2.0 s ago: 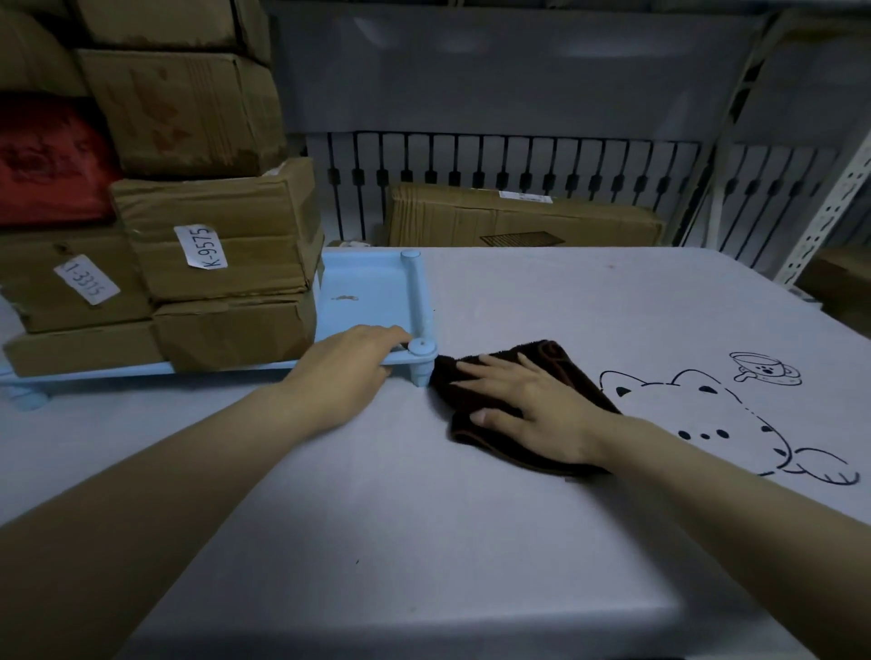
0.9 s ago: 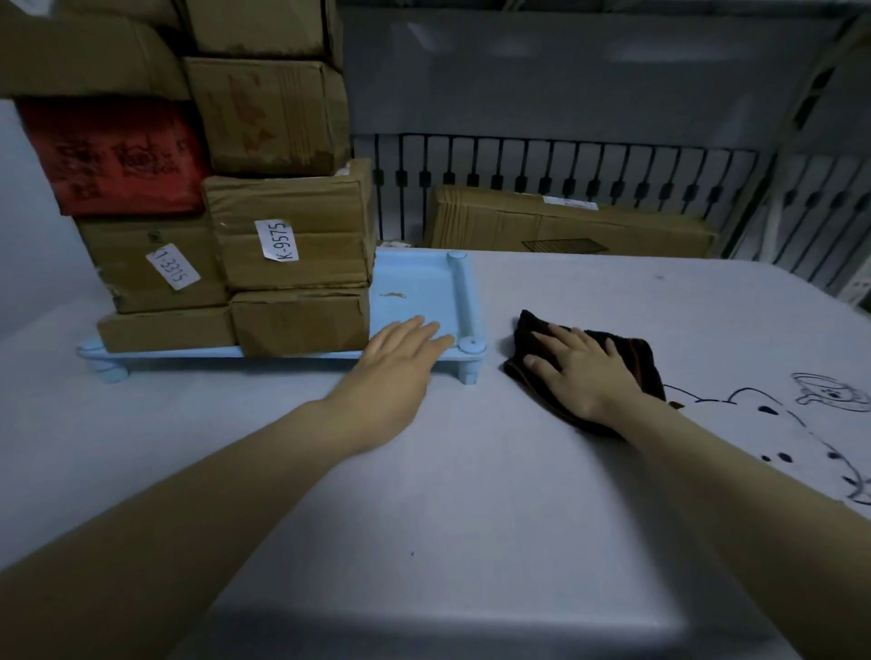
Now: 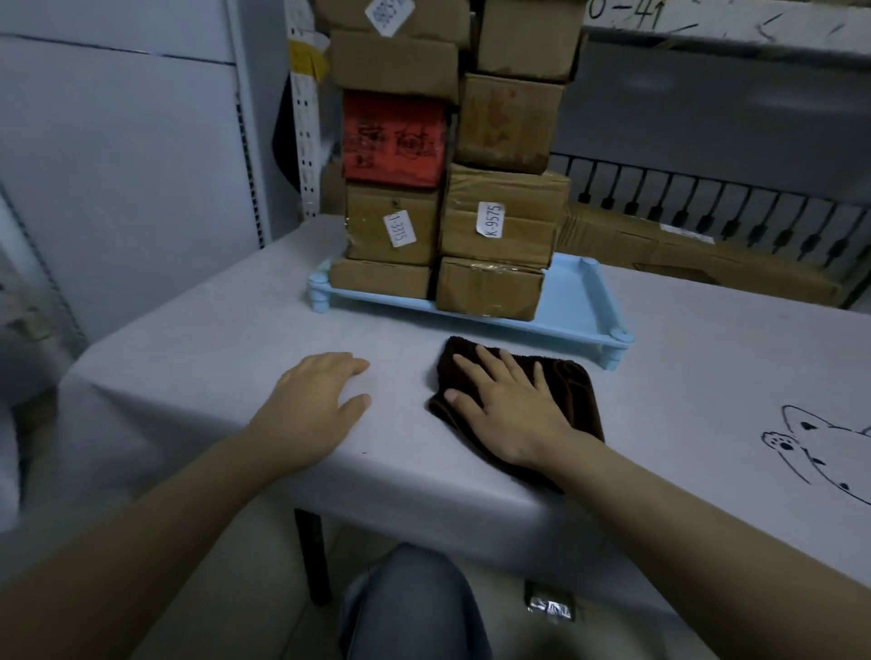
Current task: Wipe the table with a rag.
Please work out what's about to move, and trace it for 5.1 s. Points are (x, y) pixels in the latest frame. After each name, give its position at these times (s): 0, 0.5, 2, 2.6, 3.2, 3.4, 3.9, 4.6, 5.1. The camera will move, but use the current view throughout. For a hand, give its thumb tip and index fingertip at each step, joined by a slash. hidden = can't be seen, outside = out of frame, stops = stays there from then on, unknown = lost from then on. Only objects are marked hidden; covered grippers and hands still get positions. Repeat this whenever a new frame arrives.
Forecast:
dark brown rag: (520, 408) (382, 361) (706, 436) (831, 458) (656, 345) (661, 326) (761, 377) (850, 362) (751, 433)
left hand: (366, 391)/(364, 355) (288, 335)/(279, 314) (600, 360)/(616, 341) (638, 364)/(638, 340) (618, 367)/(620, 342) (620, 362)/(616, 337) (705, 391)/(652, 347) (710, 390)/(647, 355) (702, 340)/(650, 334)
right hand: (448, 387)/(456, 351) (315, 350)/(318, 324) (648, 412)/(623, 382) (771, 426)/(746, 393) (608, 319)/(595, 304) (629, 302)/(621, 293) (717, 354)/(696, 330) (798, 331)/(802, 328) (712, 436)/(673, 403)

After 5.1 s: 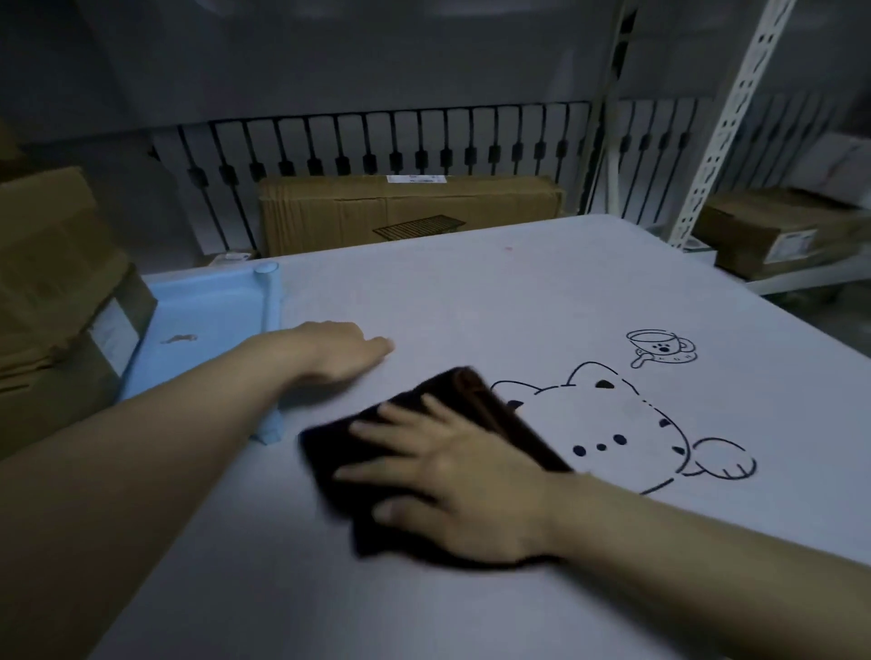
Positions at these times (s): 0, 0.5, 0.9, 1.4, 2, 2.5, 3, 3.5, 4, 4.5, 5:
dark brown rag: (433, 465) (687, 333) (511, 333) (529, 263) (719, 309) (572, 460) (842, 402) outside (495, 653) outside outside
left hand: (391, 336)/(354, 339) (458, 336)/(435, 302) (440, 302)/(439, 306) (441, 304)/(432, 300) (443, 310)/(433, 291) (472, 348)/(468, 329) (552, 425)/(535, 390) (483, 466)/(482, 420) (349, 489)/(368, 456) (56, 565)/(114, 542) (110, 510)/(183, 562)
right hand: (377, 508)/(340, 465) (631, 313)/(626, 295) (458, 327)/(444, 302) (489, 250)/(493, 240) (668, 287)/(674, 274) (513, 476)/(480, 427) (773, 372)/(766, 347) (859, 449)/(849, 413) outside/(396, 555) outside outside

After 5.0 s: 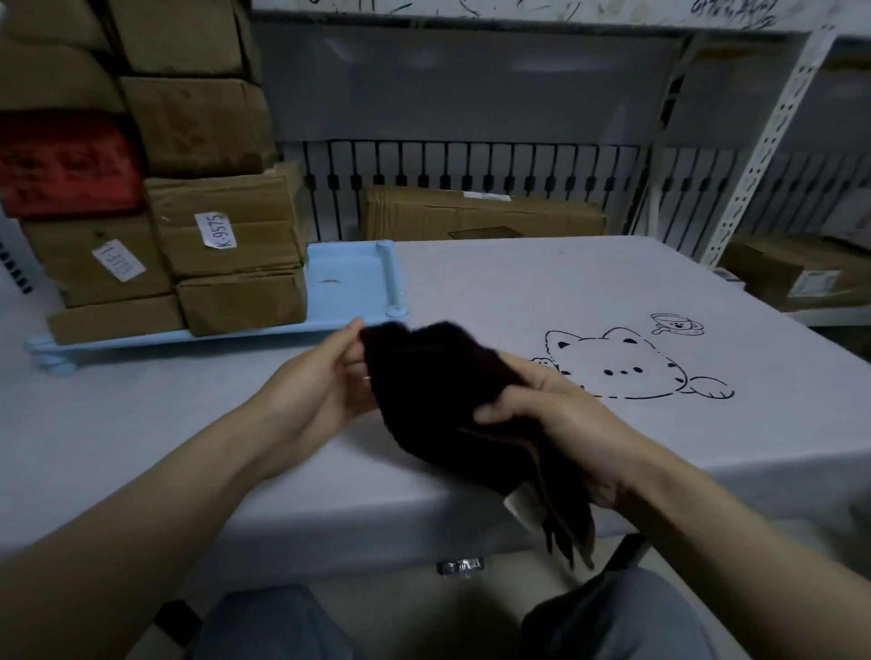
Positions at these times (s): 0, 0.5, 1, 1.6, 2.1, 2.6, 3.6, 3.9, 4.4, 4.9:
dark brown rag: (470, 415) (541, 390) (450, 434) (710, 362) (570, 286) (491, 301) (236, 418) (230, 501) (414, 465) (426, 467)
left hand: (369, 320)/(391, 360) (477, 339)/(489, 338) (422, 308)/(433, 305) (500, 335)/(489, 308) (496, 321)/(466, 320) (488, 332)/(477, 331) (92, 393)/(124, 385) (109, 390)/(133, 383) (365, 452)/(368, 426) (344, 568)/(380, 467)
right hand: (483, 419)/(446, 382) (581, 310)/(594, 301) (376, 433)/(385, 376) (664, 333)/(676, 317) (526, 266)/(547, 255) (450, 301)/(444, 278) (144, 424)/(152, 380) (184, 549)/(116, 514) (446, 483)/(448, 416) (482, 542)/(455, 482)

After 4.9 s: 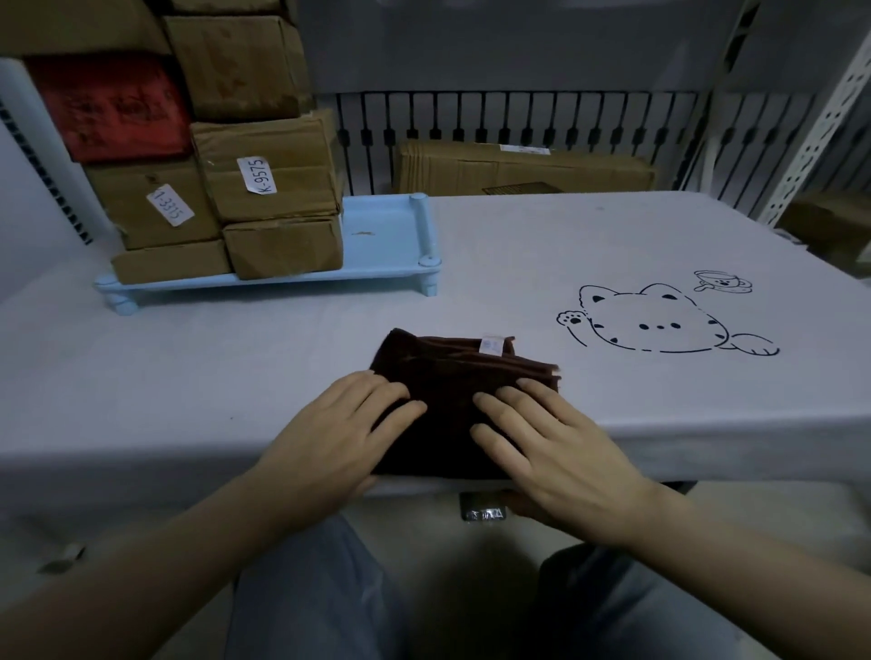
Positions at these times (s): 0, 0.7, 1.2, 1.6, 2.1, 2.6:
dark brown rag: (456, 406) (459, 348) (456, 356) (479, 315) (514, 307) (448, 252)
left hand: (379, 490)/(413, 402) (416, 323)/(378, 296) (429, 343)/(381, 354) (430, 284)/(426, 247) (476, 227)/(470, 208) (364, 262)/(366, 267)
right hand: (507, 477)/(483, 419) (523, 301)/(523, 273) (459, 334)/(474, 329) (494, 319)/(517, 318) (512, 300)/(482, 290) (451, 233)/(436, 230)

